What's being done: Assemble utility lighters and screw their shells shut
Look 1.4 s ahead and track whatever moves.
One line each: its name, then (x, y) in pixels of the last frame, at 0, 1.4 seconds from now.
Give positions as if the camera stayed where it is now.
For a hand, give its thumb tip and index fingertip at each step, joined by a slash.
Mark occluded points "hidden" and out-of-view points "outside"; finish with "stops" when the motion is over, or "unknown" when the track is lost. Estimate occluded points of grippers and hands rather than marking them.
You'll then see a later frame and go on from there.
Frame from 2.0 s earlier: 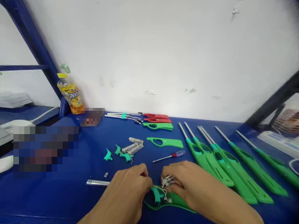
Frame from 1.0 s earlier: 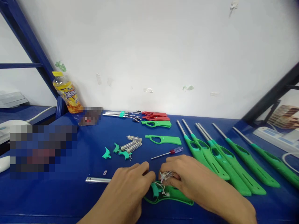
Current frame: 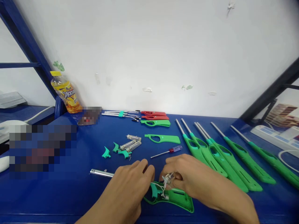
clear lighter fuel tank: (170, 178) (168, 192)
left hand: (131, 188)/(147, 185) (130, 179)/(143, 185)
right hand: (169, 182)/(170, 191) (169, 178)/(161, 180)

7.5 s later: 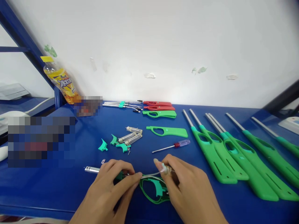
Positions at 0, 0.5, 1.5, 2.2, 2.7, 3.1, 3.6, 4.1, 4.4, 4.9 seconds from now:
open green lighter body with metal nozzle: (149, 185) (149, 185) (148, 186) (148, 187) (148, 186) (152, 193) (154, 186) stops
clear lighter fuel tank: (169, 170) (170, 174) (168, 176) (171, 180) (167, 181) (170, 178) (184, 160) (176, 170) (175, 171) (172, 174)
left hand: (131, 177)/(143, 175) (130, 177)/(148, 178) (133, 180)/(149, 179) (134, 181)/(150, 177) (133, 180)/(146, 180) (152, 171)/(161, 165) (155, 167)/(166, 166) (156, 170)/(169, 169) (155, 170)/(168, 170) (155, 170)/(167, 175)
right hand: (158, 163)/(167, 179) (158, 167)/(161, 177) (161, 170)/(159, 174) (164, 172)/(161, 179) (161, 172)/(159, 175) (163, 170)/(163, 179) (184, 166)/(176, 163) (173, 167)/(180, 184) (173, 167)/(180, 183) (170, 170)/(176, 186)

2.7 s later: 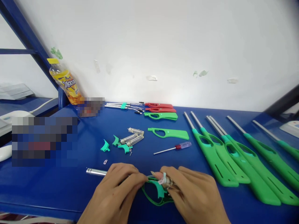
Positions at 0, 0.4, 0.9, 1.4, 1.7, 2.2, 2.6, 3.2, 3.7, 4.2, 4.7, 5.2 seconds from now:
open green lighter body with metal nozzle: (150, 187) (154, 194) (156, 186) stops
clear lighter fuel tank: (169, 182) (172, 180) (185, 162) (177, 172) (177, 172) (174, 176) (173, 177) (179, 173) (176, 172) (174, 173) (180, 174) (188, 182)
left hand: (135, 180)/(148, 181) (154, 172)/(163, 166) (156, 168)/(168, 167) (158, 171)/(171, 170) (157, 171)/(170, 171) (157, 171)/(169, 176) (157, 172)/(170, 180) (156, 169)/(166, 174) (156, 170)/(166, 176) (155, 171)/(166, 178) (155, 170)/(167, 175) (164, 189)/(166, 175)
right hand: (163, 173)/(161, 176) (165, 171)/(164, 181) (186, 167)/(178, 164) (175, 168)/(182, 185) (175, 168)/(182, 184) (172, 172)/(178, 188) (176, 172)/(176, 188) (179, 167)/(171, 172) (178, 171)/(169, 171) (175, 173)/(166, 172) (172, 174)/(170, 165) (185, 183)/(181, 177)

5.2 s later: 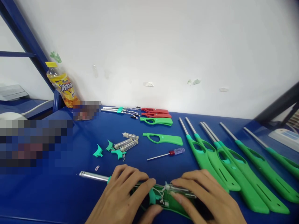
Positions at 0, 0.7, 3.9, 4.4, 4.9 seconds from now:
open green lighter body with metal nozzle: (149, 195) (148, 195) (140, 197) stops
clear lighter fuel tank: (179, 190) (178, 192) (174, 194) (176, 193) (178, 192)
left hand: (156, 197)/(158, 182) (149, 198)/(156, 190) (122, 183)/(129, 192) (125, 188)/(135, 192) (124, 191)/(142, 186)
right hand: (177, 191)/(173, 185) (180, 193)/(171, 186) (171, 203)/(162, 193) unknown

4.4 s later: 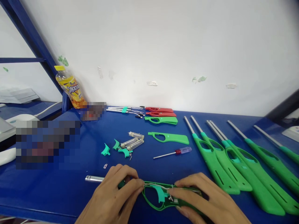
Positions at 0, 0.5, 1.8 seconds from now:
left hand: (133, 185)/(142, 189) (132, 188)/(149, 184) (138, 177)/(148, 156)

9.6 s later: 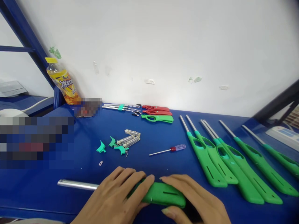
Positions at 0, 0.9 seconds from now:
left hand: (145, 197)/(153, 181) (145, 191)/(154, 177)

